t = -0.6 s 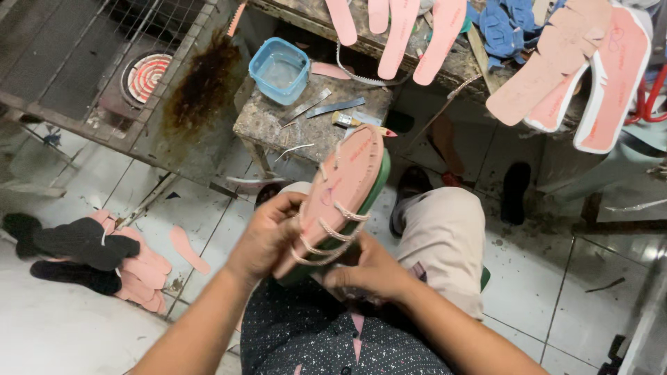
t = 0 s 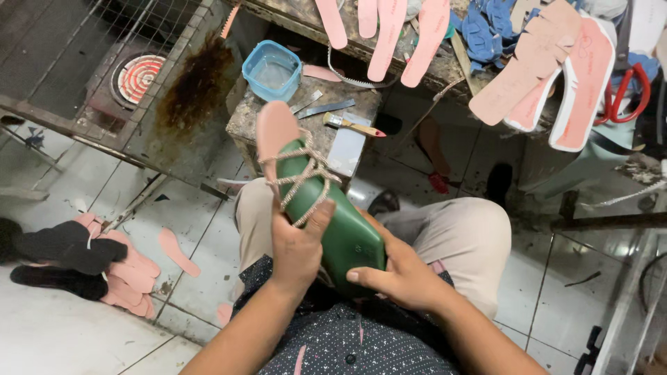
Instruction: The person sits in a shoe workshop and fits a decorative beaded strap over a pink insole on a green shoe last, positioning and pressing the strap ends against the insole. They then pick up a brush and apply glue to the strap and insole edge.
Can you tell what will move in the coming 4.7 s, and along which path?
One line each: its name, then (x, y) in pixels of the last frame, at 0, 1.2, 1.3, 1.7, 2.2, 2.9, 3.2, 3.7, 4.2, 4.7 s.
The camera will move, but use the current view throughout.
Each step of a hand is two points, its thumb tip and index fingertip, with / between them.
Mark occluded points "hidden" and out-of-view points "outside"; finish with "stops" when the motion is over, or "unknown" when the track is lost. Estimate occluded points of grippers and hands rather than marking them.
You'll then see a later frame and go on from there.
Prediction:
pink sandal insole with beaded straps: (287, 172) (351, 208) (354, 218) (320, 179) (315, 144) (342, 173) (358, 186) (365, 198) (368, 196) (275, 214)
left hand: (335, 205)/(315, 179) (339, 226)/(349, 197) (333, 232)/(355, 207) (291, 150)/(351, 168) (271, 152)/(338, 140) (313, 175)/(364, 180) (334, 187)/(378, 198) (335, 198)/(378, 211) (296, 179)/(356, 196) (214, 169)/(261, 157)
right hand: (353, 277)/(354, 213) (470, 271)/(469, 274) (511, 237)/(510, 235) (412, 199)/(408, 179) (353, 222)/(362, 192) (369, 194)/(369, 172) (371, 204)/(373, 199) (415, 146)/(399, 128) (425, 150)/(417, 134) (350, 282)/(334, 248)

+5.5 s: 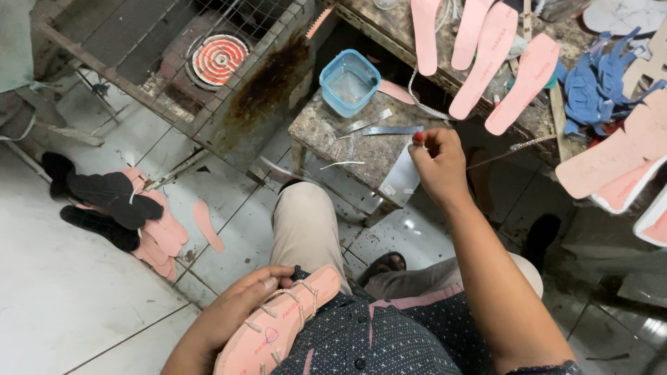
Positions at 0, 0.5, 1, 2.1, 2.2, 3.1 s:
pink sandal insole with beaded straps: (276, 325) (255, 316) (258, 256) (337, 216) (348, 217) (349, 226)
wooden glue brush with red tip: (419, 142) (380, 65) (359, 57) (431, 187) (435, 200) (439, 214)
left hand: (271, 283)/(292, 274) (279, 278)/(282, 276) (239, 235)/(248, 229) (320, 217)/(325, 210) (331, 222)/(335, 215) (343, 227)/(344, 220)
right hand: (413, 146)/(421, 139) (369, 70)/(370, 60) (347, 60)/(350, 50) (417, 202)/(426, 176) (410, 213)/(425, 188) (415, 223)/(420, 199)

